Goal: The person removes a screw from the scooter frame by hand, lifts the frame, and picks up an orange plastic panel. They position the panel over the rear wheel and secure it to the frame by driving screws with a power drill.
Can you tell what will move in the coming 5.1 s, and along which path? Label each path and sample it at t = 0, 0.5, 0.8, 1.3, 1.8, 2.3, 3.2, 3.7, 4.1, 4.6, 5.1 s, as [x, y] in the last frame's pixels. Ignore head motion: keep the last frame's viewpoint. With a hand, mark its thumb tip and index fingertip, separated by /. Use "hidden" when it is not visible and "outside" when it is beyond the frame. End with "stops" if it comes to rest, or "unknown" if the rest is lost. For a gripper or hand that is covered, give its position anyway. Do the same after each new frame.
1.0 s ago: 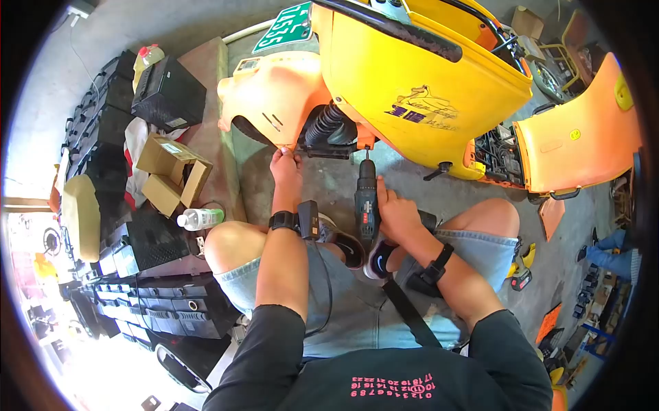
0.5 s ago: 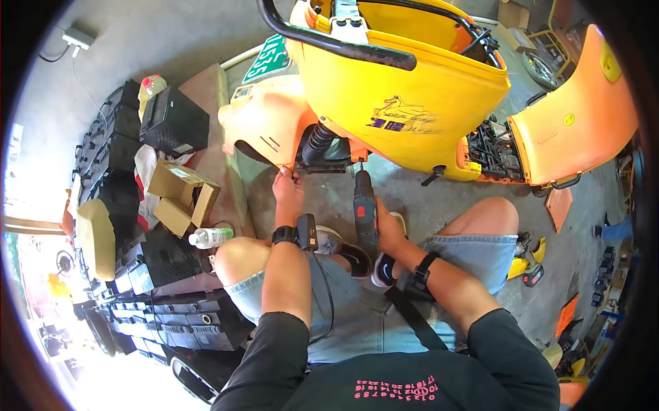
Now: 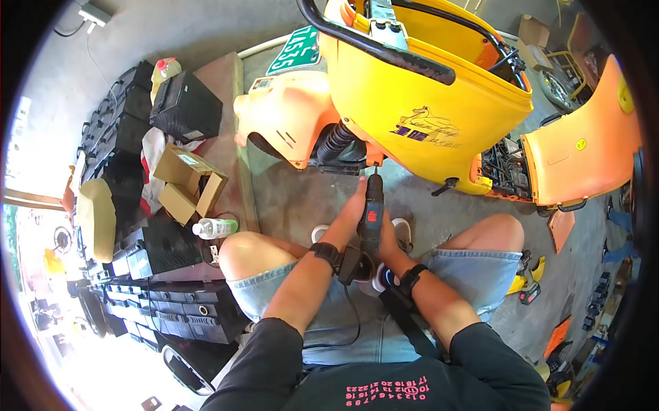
black and teal power drill: [373, 210] [378, 214] [374, 211] [374, 215] [376, 214] [375, 213] [375, 210] [376, 209] [373, 209] [301, 223] [300, 221]
left hand: [363, 179]/[377, 202] [363, 178]/[378, 194] [359, 172]/[381, 190] [364, 178]/[382, 194] [367, 177]/[382, 191] [362, 174]/[376, 192] [362, 171]/[381, 188] [364, 173]/[380, 188] [355, 176]/[364, 188] [288, 181]/[301, 195] [290, 183]/[304, 194]
right hand: [379, 210]/[366, 214] [371, 223]/[382, 199] [368, 215]/[374, 195] [367, 227]/[381, 195] [368, 222]/[382, 195] [379, 224]/[385, 195] [370, 225]/[384, 192] [371, 228]/[383, 196] [370, 227]/[381, 198] [293, 244]/[298, 211] [309, 242]/[310, 209]

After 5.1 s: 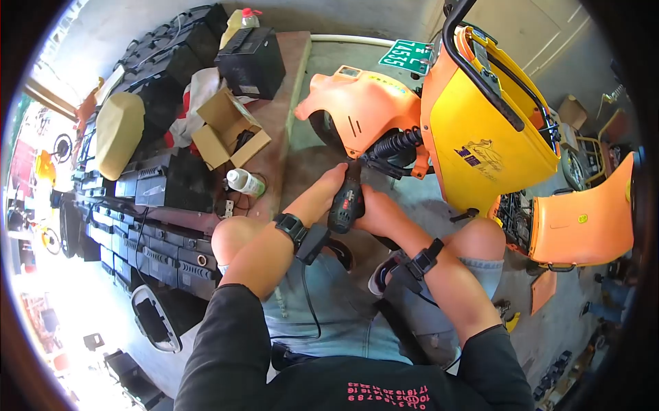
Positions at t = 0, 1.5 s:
black and teal power drill: [347, 199] [334, 191]
right hand: [352, 220]/[361, 191] [340, 207]/[352, 185]

